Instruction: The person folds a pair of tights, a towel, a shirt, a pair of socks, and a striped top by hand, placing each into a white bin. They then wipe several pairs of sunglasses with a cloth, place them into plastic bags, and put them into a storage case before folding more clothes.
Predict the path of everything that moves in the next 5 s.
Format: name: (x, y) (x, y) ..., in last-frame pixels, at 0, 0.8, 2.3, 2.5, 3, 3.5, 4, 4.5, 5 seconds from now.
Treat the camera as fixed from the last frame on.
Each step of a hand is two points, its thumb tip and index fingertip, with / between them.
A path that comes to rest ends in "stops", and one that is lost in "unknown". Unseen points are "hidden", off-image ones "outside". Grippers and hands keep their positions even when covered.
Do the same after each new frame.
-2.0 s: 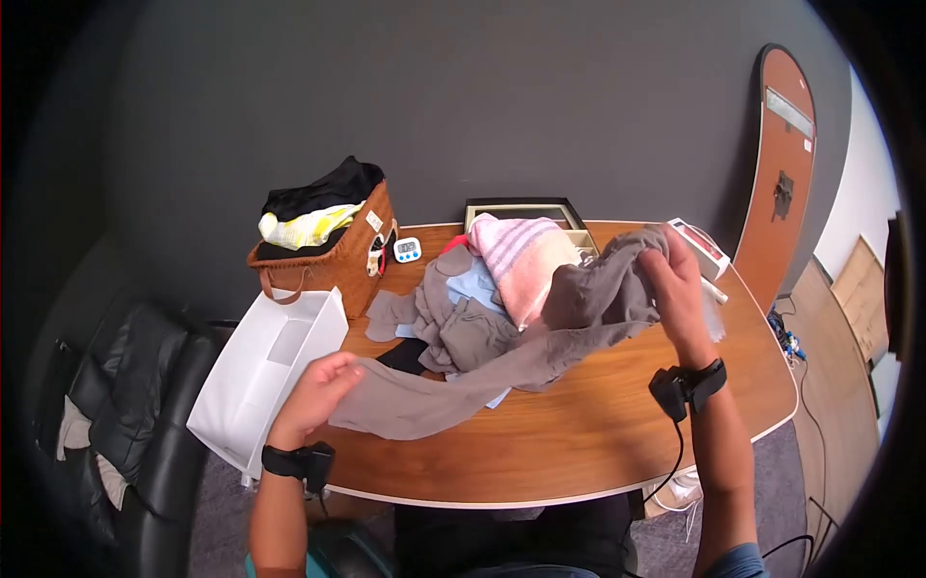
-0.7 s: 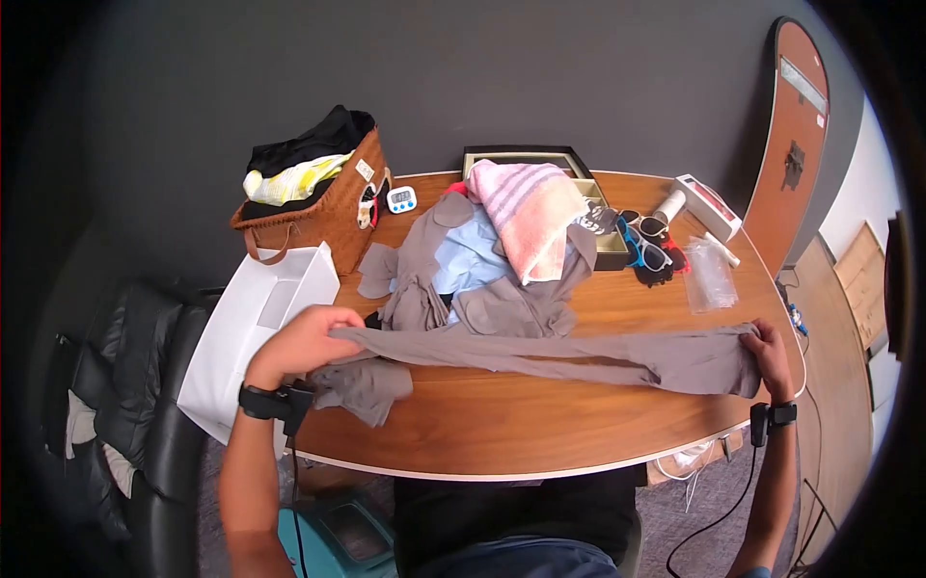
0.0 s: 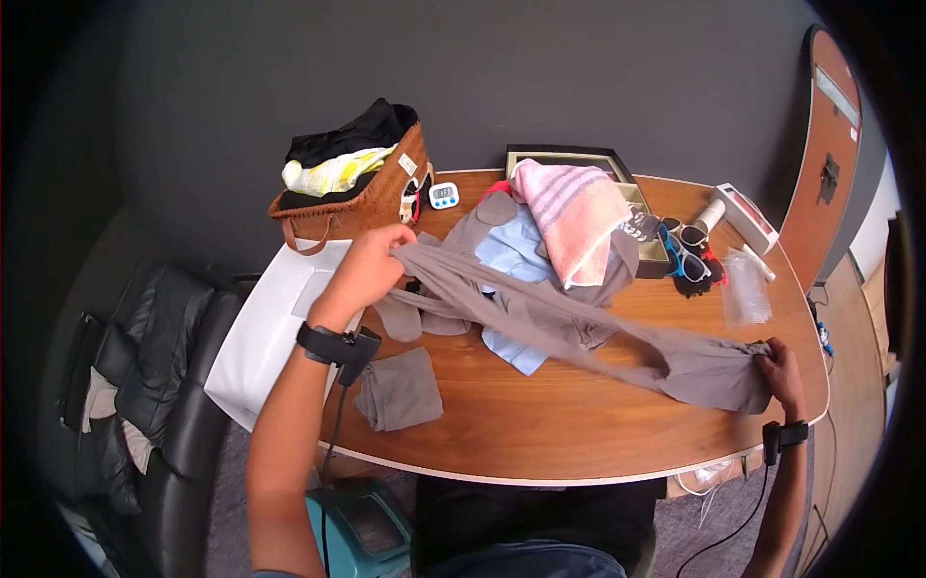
grey sheer tights: (579, 329) (605, 228) (565, 250) stops
grey sheer tights: (399, 390) (399, 390) (526, 399) (530, 408) (518, 368) (534, 386) (528, 383) stops
left hand: (405, 259)/(414, 251) (403, 279)/(400, 266) (529, 430)/(533, 389) (518, 408)/(521, 396) (383, 312)/(394, 318) (389, 343)/(393, 347) (606, 422)/(602, 405) (580, 396)/(583, 396) (603, 422)/(607, 385)
right hand: (759, 361)/(757, 352) (684, 219)/(676, 167) (543, 428)/(525, 424) (554, 416)/(539, 418) (644, 379)/(629, 385) (663, 377)/(659, 368) (633, 387)/(617, 384) (628, 403)/(620, 399) (612, 408)/(608, 393)

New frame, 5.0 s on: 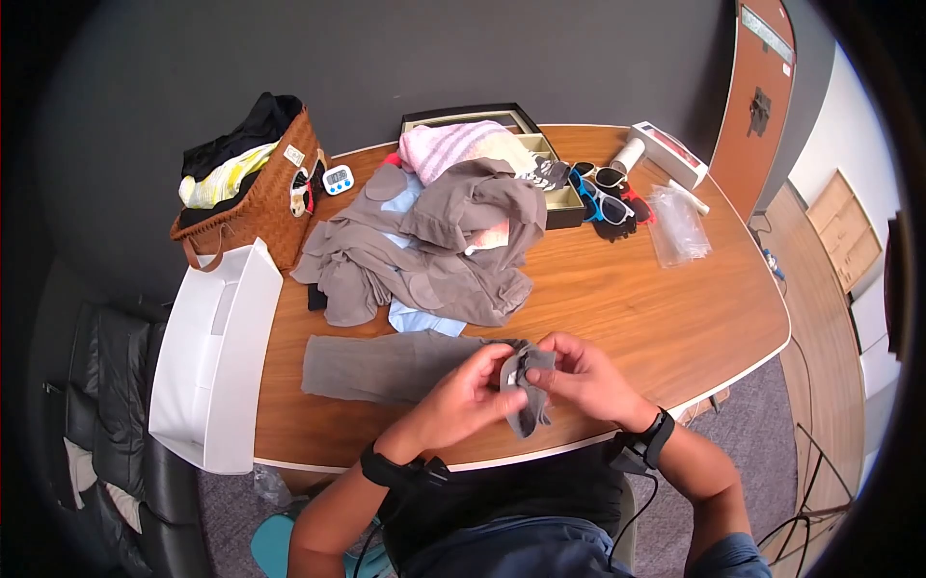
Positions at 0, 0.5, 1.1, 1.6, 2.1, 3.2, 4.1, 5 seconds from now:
grey sheer tights: (422, 367) (418, 364) (417, 363) (499, 341) (640, 257) (610, 339) (645, 333) (581, 363)
left hand: (522, 397)/(523, 354) (486, 376)/(483, 345) (487, 394)/(484, 367) (496, 371)/(484, 308) (444, 347)/(447, 325) (307, 366)/(306, 363) (540, 390)/(545, 393) (477, 343)/(472, 333)
right hand: (532, 378)/(527, 362) (552, 340)/(543, 303) (538, 383)/(542, 314) (543, 320)/(539, 291) unknown

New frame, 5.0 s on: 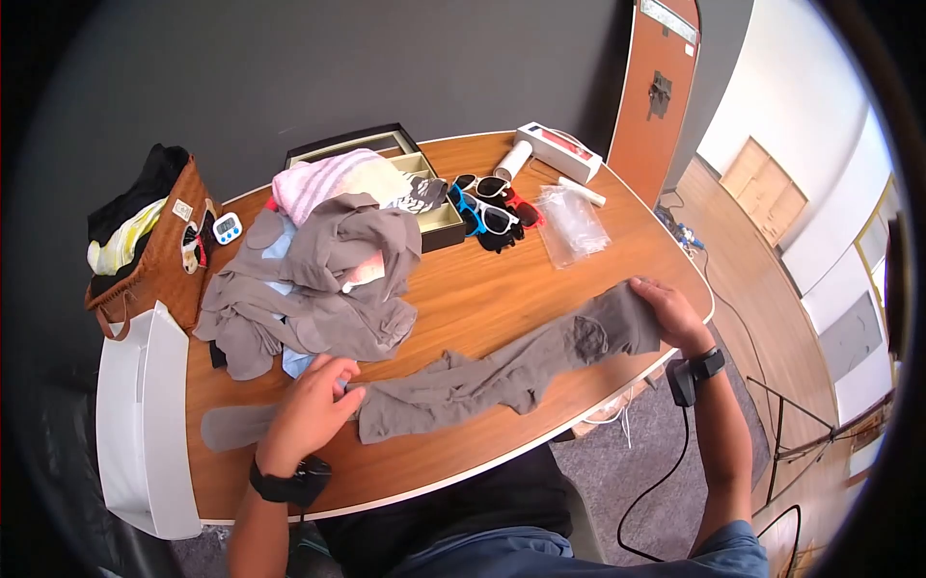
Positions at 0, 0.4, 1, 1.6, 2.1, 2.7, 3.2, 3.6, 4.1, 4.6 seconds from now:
grey sheer tights: (470, 387) (424, 396) (451, 404) (441, 405) (441, 406) (398, 400) (425, 400) (417, 402) (418, 402) (432, 398)
left hand: (360, 383)/(355, 373) (526, 384)/(523, 377) (233, 399)/(241, 402) (248, 464)/(244, 457) (252, 471)/(246, 464) (172, 443)/(159, 427) (224, 430)/(223, 428) (207, 419)/(214, 420) (208, 422)/(220, 439) (229, 436)/(221, 439)
right hand: (636, 279)/(619, 287) (578, 297)/(558, 304) (682, 260)/(669, 268) (679, 269)/(670, 269) (685, 273)/(676, 275) (709, 255)/(702, 256) (668, 266)/(660, 272) (668, 268)/(661, 272) (666, 267)/(663, 274) (675, 262)/(670, 268)

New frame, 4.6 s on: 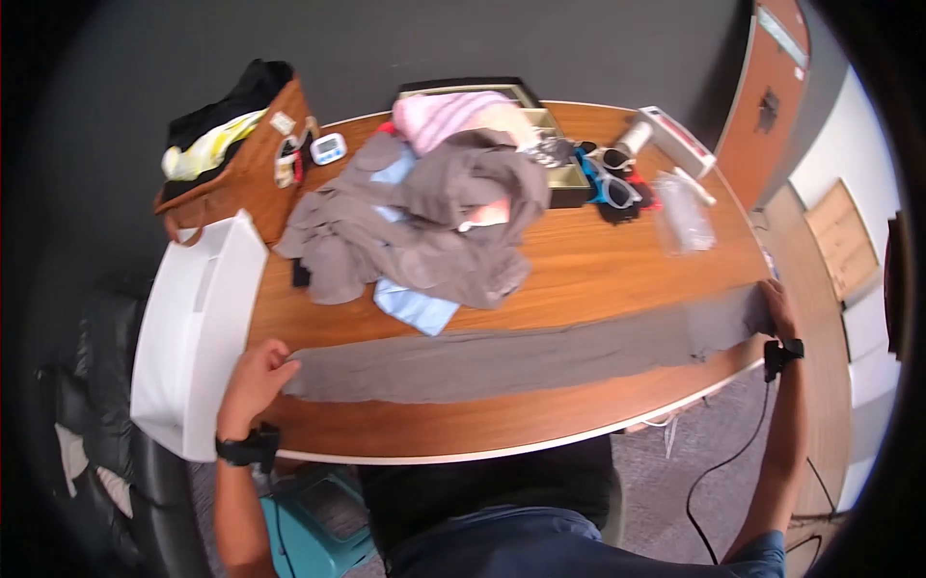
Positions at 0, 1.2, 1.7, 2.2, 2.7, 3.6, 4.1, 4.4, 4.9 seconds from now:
grey sheer tights: (528, 358) (431, 372) (427, 374) (474, 374) (496, 387) (504, 378) (471, 385) (461, 388) (420, 403)
left hand: (296, 362)/(285, 363) (329, 332)/(331, 307) (308, 354)/(292, 326) (348, 376)/(330, 341) (401, 371)/(386, 335) (486, 408)/(486, 395) (432, 374)/(419, 347) (438, 387)/(421, 349) (414, 405)/(411, 362)
right hand: (767, 281)/(760, 287) (572, 403)/(558, 386) (579, 356)/(573, 320) (621, 347)/(618, 305) (555, 350)/(538, 277) (537, 363)/(529, 308) (512, 360)/(534, 342) (482, 385)/(505, 352) (431, 400)/(411, 336)

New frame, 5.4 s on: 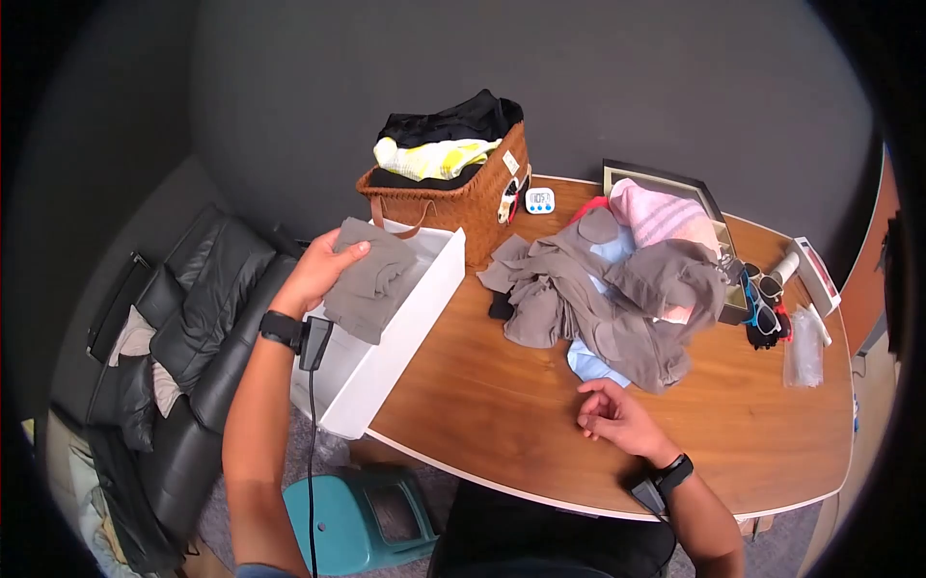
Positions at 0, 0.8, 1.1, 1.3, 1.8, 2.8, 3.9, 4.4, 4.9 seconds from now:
grey sheer tights: (658, 280) (658, 280) (658, 280) (658, 280) (686, 280) (666, 400) (774, 475) (737, 470) (706, 418)
grey sheer tights: (369, 279) (406, 279) stops
left hand: (368, 244)/(372, 239) (415, 286)/(401, 264) (421, 253)/(416, 254) (580, 281)/(572, 263) (661, 242)/(661, 241) (705, 357)/(707, 358) (702, 440)/(713, 419) (612, 481)/(610, 477) (481, 404)/(479, 402)
right hand: (582, 422)/(581, 392) (586, 418)/(578, 399) (588, 416)/(573, 412) (588, 419)/(574, 417) (625, 376)/(619, 357) (688, 428)/(698, 380) (840, 451)/(818, 443) unknown

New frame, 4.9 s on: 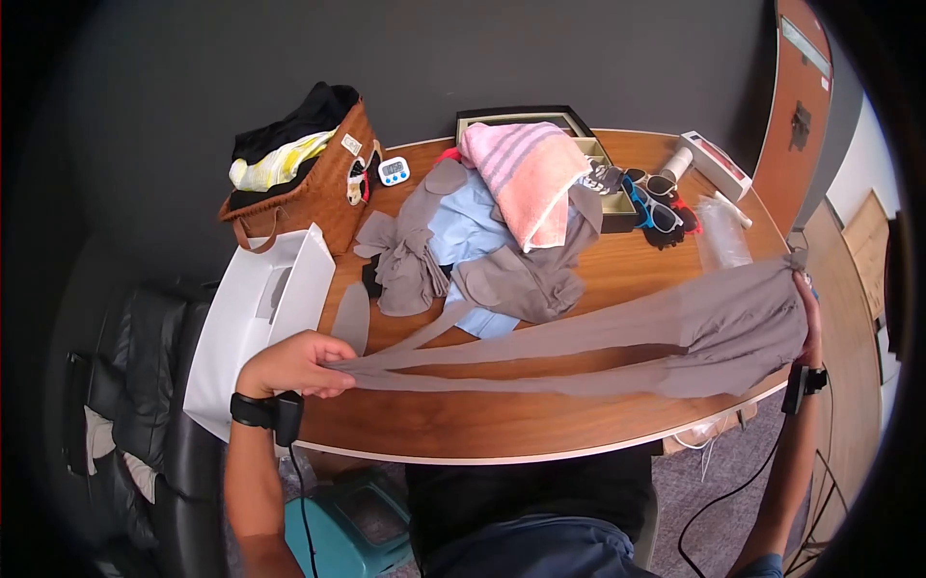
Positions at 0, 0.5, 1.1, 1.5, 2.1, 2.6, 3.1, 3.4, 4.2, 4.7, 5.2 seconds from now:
grey sheer tights: (608, 335) (590, 333) (563, 333) (549, 336) (535, 338) (588, 328) (561, 335) (529, 339) (527, 339) (519, 340) (567, 332)
left hand: (354, 385)/(354, 384) (335, 351)/(338, 338) (336, 372)/(335, 337) (345, 374)/(347, 363) (334, 404)/(335, 379) (351, 395)/(350, 378) (323, 408)/(329, 394) (325, 386)/(330, 366) (323, 390)/(324, 383) (323, 414)/(313, 403) (336, 419)/(327, 398)
right hand: (806, 279)/(789, 267) (763, 301)/(762, 300) (742, 336)/(742, 323) (726, 363)/(730, 347) (722, 381)/(729, 346) (724, 390)/(731, 346) (725, 372)/(731, 344) (728, 366)/(731, 344) (731, 358)/(734, 346) (719, 375)/(735, 343) (722, 392)/(734, 339)

